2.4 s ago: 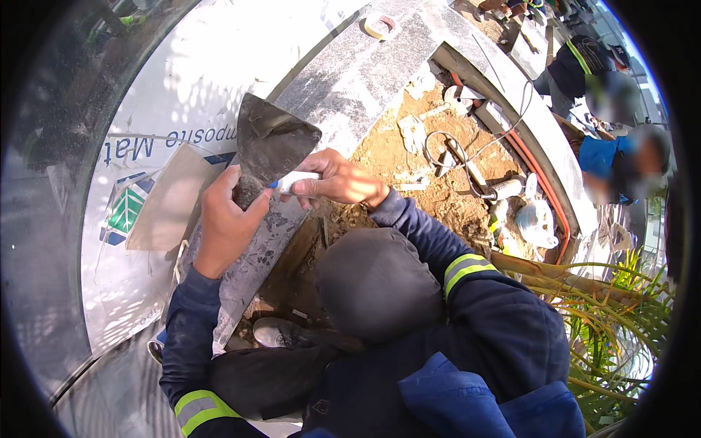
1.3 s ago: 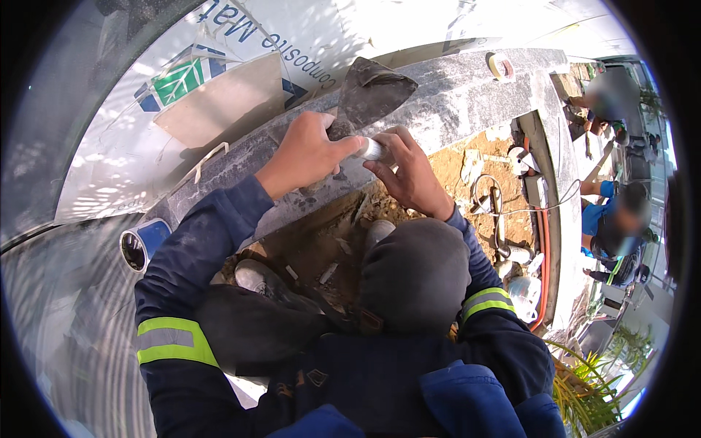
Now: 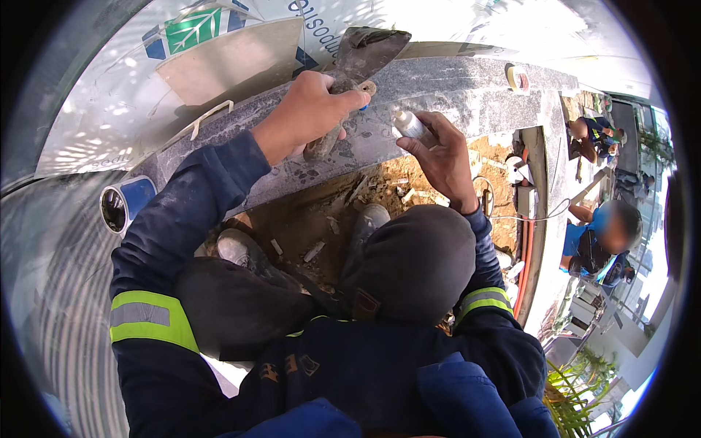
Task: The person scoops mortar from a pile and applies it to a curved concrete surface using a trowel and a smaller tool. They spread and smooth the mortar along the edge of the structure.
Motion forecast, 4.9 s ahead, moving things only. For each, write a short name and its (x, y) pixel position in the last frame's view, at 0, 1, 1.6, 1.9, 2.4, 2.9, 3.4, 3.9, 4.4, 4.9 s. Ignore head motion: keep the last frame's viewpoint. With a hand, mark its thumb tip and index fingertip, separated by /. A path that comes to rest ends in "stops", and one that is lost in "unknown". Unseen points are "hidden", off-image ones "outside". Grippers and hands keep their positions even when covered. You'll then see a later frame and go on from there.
wide putty knife: (346, 79) (368, 107) (363, 111) (362, 105) (346, 73) (360, 94) (355, 92) (356, 104) (356, 100) (359, 98)
small white hardener tube: (411, 126) (426, 122) (418, 122) (400, 130) (396, 118) (394, 139) (389, 136) (382, 147) stops
small blue tube cap: (363, 106) hidden hidden hidden (359, 98) (369, 119) (371, 119) (365, 128) stops
left hand: (368, 97)/(342, 110) (353, 133)/(331, 121) (351, 136)/(331, 125) (350, 129)/(331, 117) (360, 100)/(357, 101) (366, 124)/(353, 120) (354, 125)/(349, 117) (355, 130)/(349, 124) stops
right hand: (400, 142)/(413, 117) (421, 124)/(430, 118) (417, 128)/(426, 126) (409, 136)/(413, 134) (389, 139)/(394, 103) (396, 132)/(385, 118) (373, 152)/(390, 135) (376, 160)/(380, 139) (366, 166)/(376, 144) (373, 158)/(374, 141)

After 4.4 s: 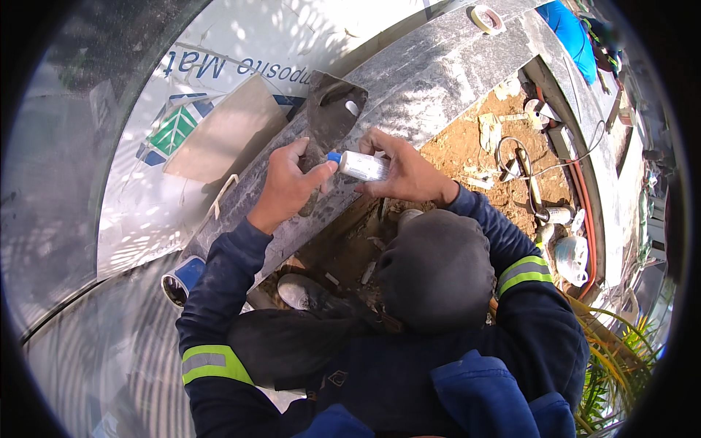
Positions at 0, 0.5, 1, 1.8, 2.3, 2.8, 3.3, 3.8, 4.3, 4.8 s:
wide putty knife: (323, 134) (325, 130) (318, 128) (288, 128) (261, 130) (275, 105) (302, 118) (305, 132) (315, 136) (314, 136)
narrow putty knife with wooden handle: (327, 122) (327, 122) (327, 122) (327, 122) (307, 132) (344, 112) (357, 103) (350, 90) (354, 111) (354, 118)
small white hardener tube: (364, 166) (366, 165) (362, 160) (426, 89) stops
small blue tube cap: (333, 159) (334, 156) (328, 153) (453, 87) stops
left hand: (335, 164)/(331, 161) (335, 162)/(331, 159) (330, 158)/(328, 154) (304, 150)/(298, 144) (279, 149)/(271, 147) (298, 120)/(292, 126) (316, 150)/(300, 148) (315, 153)/(305, 145) (322, 160)/(301, 137) (321, 158)/(301, 136)
right hand: (359, 190)/(364, 163) (361, 181)/(362, 161) (363, 169)/(357, 143) (430, 104)/(424, 113) (329, 136)/(322, 119) (358, 111)/(356, 135) (362, 103)/(366, 128) (377, 125)/(350, 95) (377, 129)/(355, 102) (377, 140)/(353, 115)

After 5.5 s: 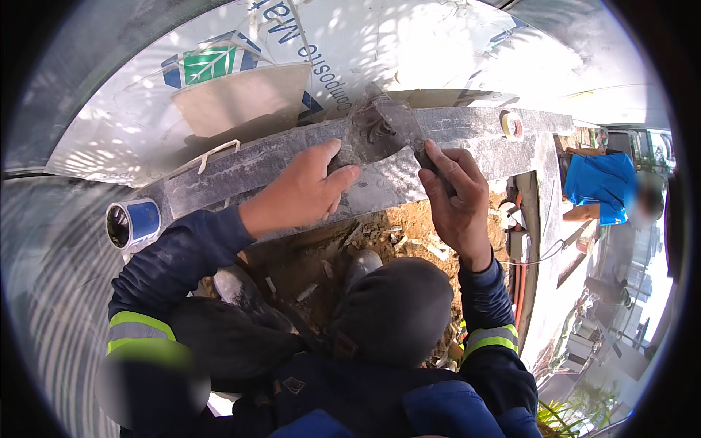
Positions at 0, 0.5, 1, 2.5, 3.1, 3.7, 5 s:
wide putty knife: (354, 150) (353, 158) (355, 156) (355, 160) (358, 154) (375, 172) (369, 126)
narrow putty knife with wooden handle: (418, 146) (400, 167) (413, 165) (419, 172) (436, 170) (457, 166) (474, 169)
left hand: (355, 171)/(341, 175) (356, 179)/(339, 184) (355, 181)/(341, 165) (356, 184)/(342, 156) (362, 176)/(344, 184) (367, 181)/(349, 197) (368, 145)/(352, 146)
right hand: (413, 183)/(410, 153) (415, 186)/(412, 157) (420, 191)/(419, 161) (432, 194)/(430, 164) (436, 202)/(437, 173) (471, 183)/(462, 158) (469, 185)/(446, 168)

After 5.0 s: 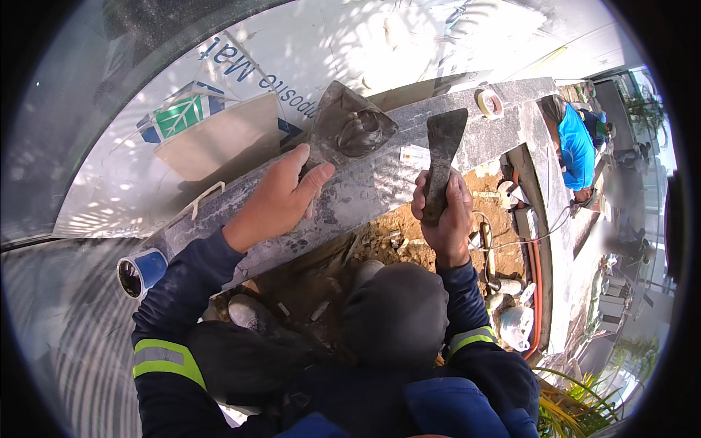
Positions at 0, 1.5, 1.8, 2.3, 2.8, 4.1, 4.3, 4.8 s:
wide putty knife: (331, 146) (331, 154) (333, 160) (335, 174) (334, 171) (362, 183) (378, 176) (412, 173)
narrow putty knife with wooden handle: (440, 164) (391, 150) (402, 151) (385, 173) (393, 163) (469, 179) (494, 185) (506, 161)
left hand: (332, 166)/(321, 168) (329, 199)/(320, 159) (333, 206)/(324, 173) (330, 207)/(319, 167) (329, 213)/(325, 181) (359, 201)/(344, 197) (373, 197)/(362, 187) (403, 199)/(396, 148)
right hand: (446, 180)/(420, 167) (414, 159)/(400, 180) (410, 184)/(408, 148) (408, 193)/(400, 164) (404, 198)/(396, 170) (475, 208)/(473, 178) (498, 212)/(497, 183) (517, 188)/(513, 156)

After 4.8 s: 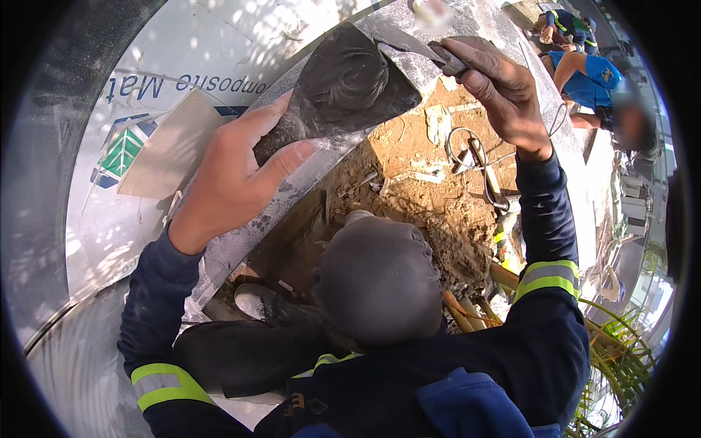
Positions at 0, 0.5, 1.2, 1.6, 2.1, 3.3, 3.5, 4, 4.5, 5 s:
wide putty knife: (312, 113) (307, 121) (334, 104) (300, 100) (208, 90) (357, 25) (385, 20) (393, 32) (264, 60) (255, 99)
narrow putty knife with wooden handle: (435, 55) (410, 84) (374, 40) (362, 63) (272, 2) (478, 34) (504, 43) (491, 60) (490, 84) (484, 71)
left hand: (306, 147)/(288, 94) (302, 162)/(277, 120) (333, 121)/(328, 106) (298, 124)/(295, 114) (199, 109)/(231, 121) (337, 38)/(342, 7) (369, 34)/(371, 4) (369, 48)/(381, 15) (273, 80)/(258, 63) (266, 114)/(255, 113)
right hand: (464, 83)/(442, 45) (432, 105)/(410, 76) (372, 95)/(358, 63) (375, 77)/(354, 48) (303, 6)/(256, 36) (493, 55)/(482, 20) (515, 63)/(511, 32) (497, 79)/(494, 50) (494, 89)/(483, 87) (485, 71)/(485, 69)

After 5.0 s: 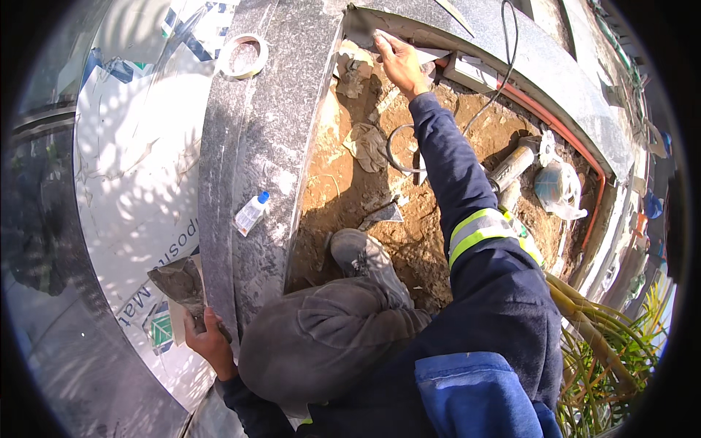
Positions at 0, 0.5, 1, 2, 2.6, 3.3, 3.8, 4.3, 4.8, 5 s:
wide putty knife: (192, 299) (200, 300) (206, 299) (207, 303) (206, 308) (200, 309) (201, 312) stops
narrow putty knife with wooden handle: (376, 37) (370, 35) (367, 33) (376, 40) (357, 50) (352, 52) (351, 83) (341, 59) (342, 75) (337, 81)
left hand: (205, 306)/(200, 303) (217, 307)/(209, 302) (224, 310)/(209, 300) (223, 311)/(208, 303) (221, 314)/(209, 308) (215, 317)/(202, 309) (217, 319)/(206, 312) (216, 323)/(211, 319) (220, 322)/(212, 315) (221, 322)/(213, 315)
right hand: (376, 40)/(377, 32) (373, 40)/(375, 33) (368, 41)/(369, 35) (376, 52)/(376, 42) (360, 63)/(364, 52) (349, 67)/(352, 55) (352, 99)/(356, 83) (342, 73)/(341, 61) (338, 92)/(346, 75) (334, 103)/(342, 85)

